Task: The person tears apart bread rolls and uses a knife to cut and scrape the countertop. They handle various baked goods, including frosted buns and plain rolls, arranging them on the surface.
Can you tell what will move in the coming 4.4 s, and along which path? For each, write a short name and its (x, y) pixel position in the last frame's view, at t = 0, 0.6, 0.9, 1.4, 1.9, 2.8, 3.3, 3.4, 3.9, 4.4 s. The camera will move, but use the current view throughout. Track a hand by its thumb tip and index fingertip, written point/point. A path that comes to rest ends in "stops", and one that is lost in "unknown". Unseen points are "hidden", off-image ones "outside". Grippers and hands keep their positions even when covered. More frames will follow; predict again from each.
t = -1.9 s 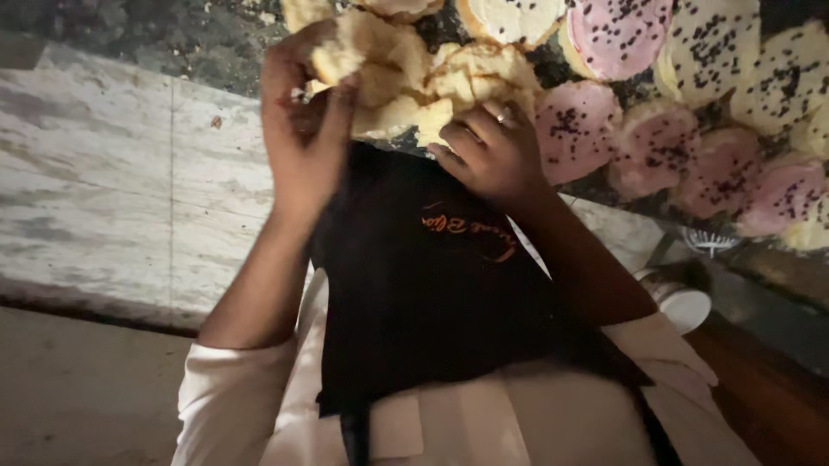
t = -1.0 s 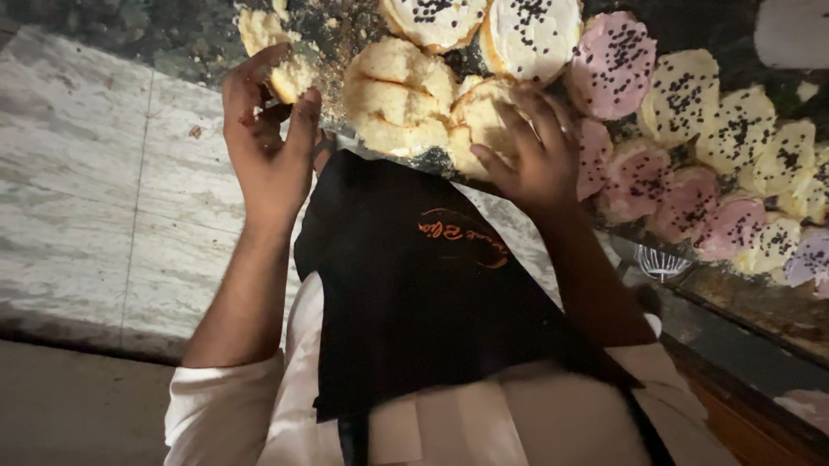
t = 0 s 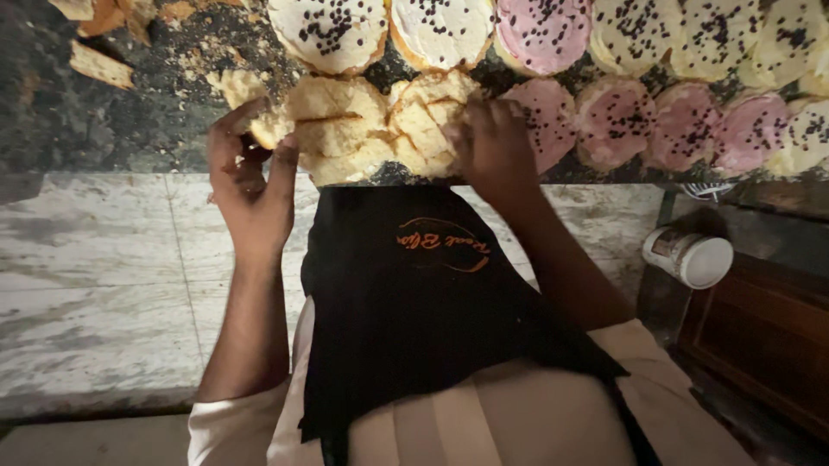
pale sponge cake piece: (269, 127) (282, 121) (423, 144) (434, 141) (416, 113) (437, 111) stops
torn sponge cake chunk: hidden hidden hidden hidden hidden hidden hidden outside (270, 20) (364, 106)
left hand: (288, 141)/(263, 111) (294, 136)/(288, 114) (425, 160)/(447, 140) (431, 170)/(453, 148) (405, 122)/(410, 93) (353, 131)/(358, 100) (183, 7)/outside outside (269, 67)/outside (370, 131)/(365, 84)
right hand: (456, 121)/(469, 102) (628, 137)/(624, 139) (566, 155)/(572, 149) (554, 173)/(559, 158) (426, 118)/(428, 103) (450, 117)/(449, 88) (497, 138)/(508, 122) (493, 140)/(507, 128) (462, 147)/(476, 114) (432, 169)/(444, 142)

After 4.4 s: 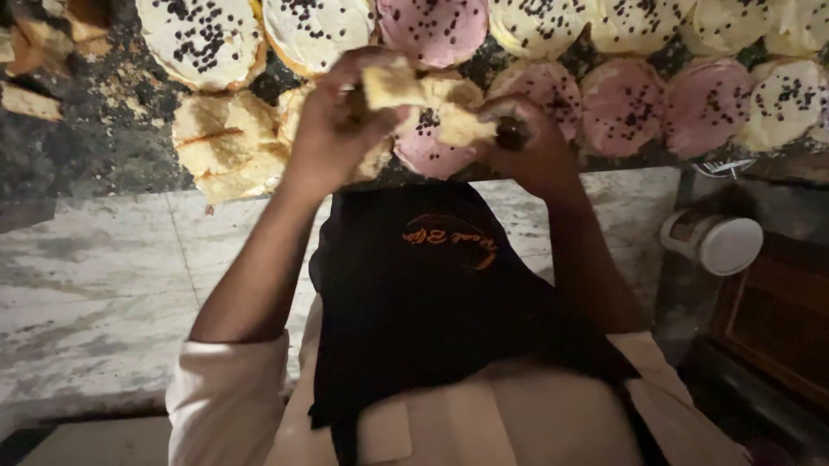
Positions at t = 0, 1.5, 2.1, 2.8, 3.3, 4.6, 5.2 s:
torn sponge cake chunk: (395, 88) (493, 102) stops
left hand: (406, 113)/(399, 62) (445, 153)/(465, 119) (436, 144)/(453, 125) (453, 156)/(461, 133) (449, 157)/(457, 136) outside outside
right hand: (471, 149)/(481, 119) (557, 164)/(571, 127) (507, 186)/(513, 150) (485, 168)/(483, 145) (484, 153)/(484, 140) (516, 144)/(531, 140) (464, 122)/(474, 115)

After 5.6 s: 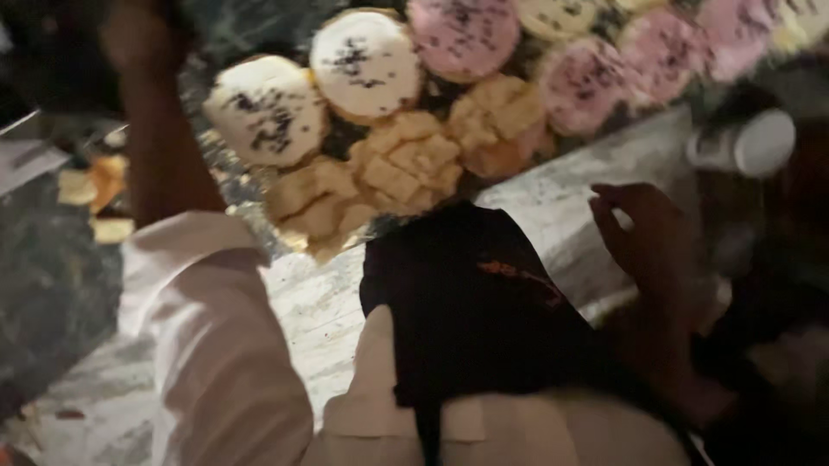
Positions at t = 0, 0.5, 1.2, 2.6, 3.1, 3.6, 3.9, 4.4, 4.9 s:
crusty sponge cake piece: hidden (502, 179) (567, 235) (526, 257) (558, 252) hidden hidden hidden hidden
bunch of cake scraps: (101, 192) (101, 192) (101, 192) (101, 192) (101, 192) (101, 192) (222, 209) (210, 171) hidden
left hand: (170, 0)/outside (508, 195)/(494, 164) (593, 229)/(586, 208) (517, 233)/(521, 226) (564, 267)/(546, 232) unknown
right hand: (599, 203)/(602, 190) (592, 227)/(603, 189) (628, 182)/(634, 161) (578, 189)/(578, 135) (621, 226)/(616, 177) (695, 210)/(706, 179) (699, 191)/(717, 151) (704, 206)/(716, 199) (692, 207)/(717, 190)

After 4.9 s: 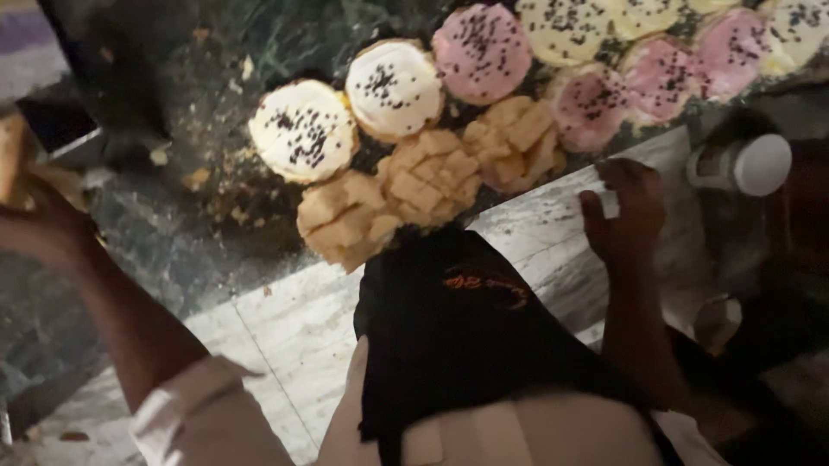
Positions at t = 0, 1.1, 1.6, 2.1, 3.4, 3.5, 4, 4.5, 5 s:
pale round sponge cake: hidden hidden (291, 71) (250, 280) (241, 261) (241, 261) (241, 261) (241, 261) (240, 270)
long knife: hidden hidden hidden hidden (311, 265) (325, 277) (297, 282) (288, 289) (352, 313)
right hand: (580, 188)/(602, 167) (713, 40)/(728, 22) outside (458, 271)/(462, 265) (343, 303)/(348, 303) (348, 318)/(354, 313) (328, 304)/(335, 311) (316, 309)/(329, 309) (393, 337)/(408, 349)

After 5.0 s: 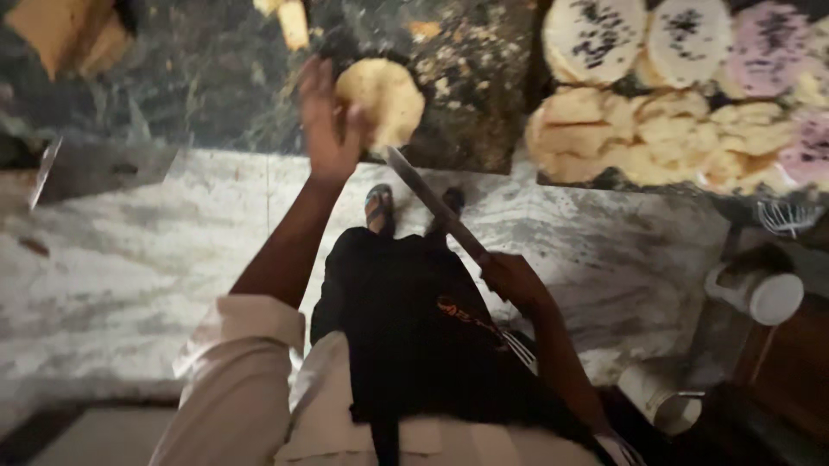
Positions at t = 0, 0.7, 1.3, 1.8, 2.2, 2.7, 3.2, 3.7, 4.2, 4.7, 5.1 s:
pale round sponge cake: (380, 104) (419, 62) hidden hidden hidden (569, 63) stops
split golden round sponge cake: hidden hidden outside outside (489, 110) (431, 139) (436, 126) (436, 126) (436, 126) (437, 137) (453, 126)
long knife: (447, 217) (575, 267) (732, 251) (747, 252) (791, 215) (494, 174) (472, 152) (455, 167) (466, 210) (441, 184) (486, 222)
left hand: (375, 114)/(342, 65) (421, 99)/(409, 32) outside outside (498, 156)/(526, 61) (474, 156)/(435, 100) (472, 148)/(460, 104) (476, 146)/(467, 104) (476, 151)/(465, 105) (419, 136)/(373, 121) (426, 133)/(382, 114)
right hand: (484, 260)/(486, 280) (570, 323)/(548, 335) (705, 299)/(683, 302) (709, 302)/(687, 303) (719, 285)/(707, 288) (517, 235)/(515, 235) (487, 187)/(481, 204) (471, 208)/(472, 221) (476, 240)/(471, 235) (456, 201)/(461, 225) (528, 264)/(526, 274)

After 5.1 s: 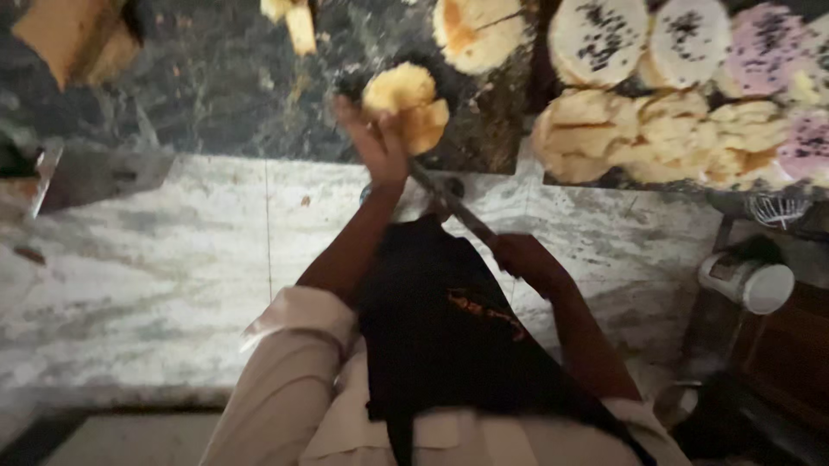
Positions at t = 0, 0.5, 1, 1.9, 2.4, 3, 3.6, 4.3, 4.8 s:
split golden round sponge cake: (405, 109) (400, 124) (485, 98) stops
browned round sponge cake: hidden hidden outside outside (299, 111) (390, 112) (386, 106) (386, 106) (410, 104)
long knife: (453, 207) (525, 266) (630, 255) (729, 228) (745, 140) (450, 130) (428, 171) (430, 196) (545, 194)
left hand: (383, 117)/(340, 99) (395, 122)/(372, 103) (337, 30)/(304, 2) outside (261, 106)/(240, 105) (408, 129)/(396, 86) (410, 127)/(402, 87) (409, 120)/(398, 82) (378, 108)/(359, 91)
right hand: (495, 248)/(494, 258) (539, 304)/(533, 320) (606, 292)/(592, 297) (672, 282)/(659, 284) (675, 253)/(673, 249) (471, 189)/(468, 201) (441, 203)/(440, 216) (451, 226)/(452, 236) (550, 242)/(538, 254)

